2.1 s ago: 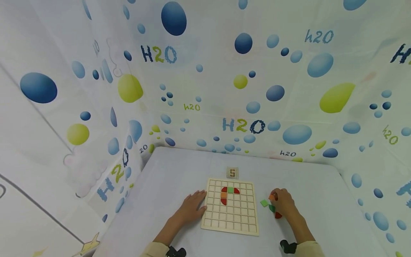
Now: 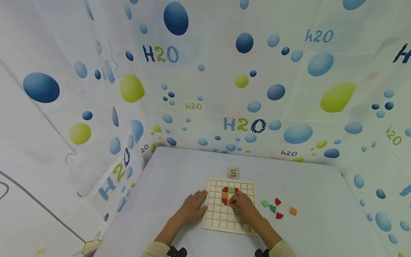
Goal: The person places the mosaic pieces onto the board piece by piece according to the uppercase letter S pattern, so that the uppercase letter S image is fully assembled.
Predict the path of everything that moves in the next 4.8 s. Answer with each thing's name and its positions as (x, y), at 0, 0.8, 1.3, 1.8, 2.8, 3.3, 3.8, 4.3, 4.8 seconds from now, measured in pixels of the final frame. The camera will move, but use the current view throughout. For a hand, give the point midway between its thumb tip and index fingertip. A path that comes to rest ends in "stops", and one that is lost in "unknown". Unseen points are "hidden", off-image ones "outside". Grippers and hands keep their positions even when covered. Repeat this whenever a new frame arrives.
red quarter-circle tile: (278, 202) (278, 202) (278, 201) (279, 200) (276, 198) (262, 196) (241, 203) (237, 203) (237, 202)
right hand: (225, 205) (265, 196) (275, 203) (272, 202) (269, 199) (255, 198) (233, 205) stops

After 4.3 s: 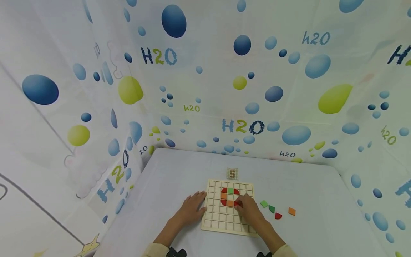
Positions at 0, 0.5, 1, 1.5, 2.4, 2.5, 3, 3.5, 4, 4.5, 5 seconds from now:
light green square tile: (264, 204) (264, 204) (264, 204) (264, 204) (265, 203) (265, 202) (262, 203) (256, 202) (238, 211) stops
right hand: (230, 206) (231, 207) (230, 207) (241, 200) (259, 203) (259, 203) (256, 203) (250, 202) (231, 215) stops

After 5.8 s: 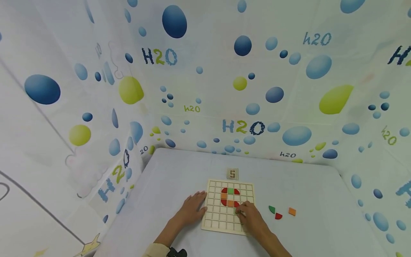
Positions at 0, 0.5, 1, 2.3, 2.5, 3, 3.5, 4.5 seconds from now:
red quarter-circle tile: (278, 216) (278, 216) hidden (276, 218) (274, 219) (263, 217) (243, 220) (238, 219)
right hand: (231, 215) (239, 212) (266, 212) (268, 220) (265, 221) (254, 219) (235, 223) (231, 223)

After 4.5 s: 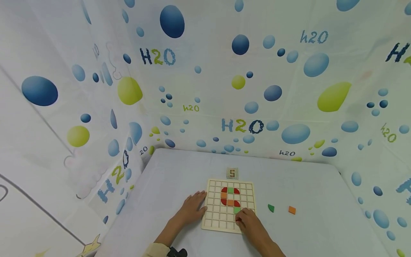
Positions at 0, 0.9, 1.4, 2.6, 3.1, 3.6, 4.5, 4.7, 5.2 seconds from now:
orange square tile: (292, 210) (292, 210) (292, 210) (292, 209) (291, 211) (292, 211) (283, 209) (274, 205) (243, 211)
right hand: (231, 222) (231, 220) (232, 220) (283, 205) (284, 209) (286, 209) (276, 207) (268, 205) (235, 210)

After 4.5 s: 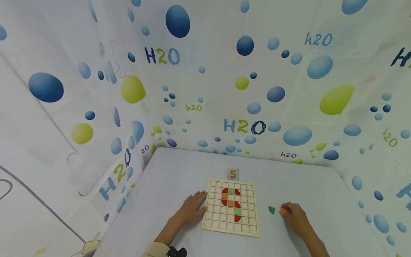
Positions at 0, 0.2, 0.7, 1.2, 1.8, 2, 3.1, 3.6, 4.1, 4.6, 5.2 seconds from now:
orange square tile: (283, 211) (275, 207) (243, 212) (233, 218) stops
dark green quarter-circle tile: (272, 210) (272, 210) (272, 210) (272, 210) (272, 210) (272, 210) (271, 209) (269, 209) (268, 210) (264, 210) (245, 207)
right hand: (277, 209) (268, 207) (235, 211) (224, 221) (224, 220) (225, 220) (265, 210) (263, 212) (262, 213) (258, 212) (238, 208)

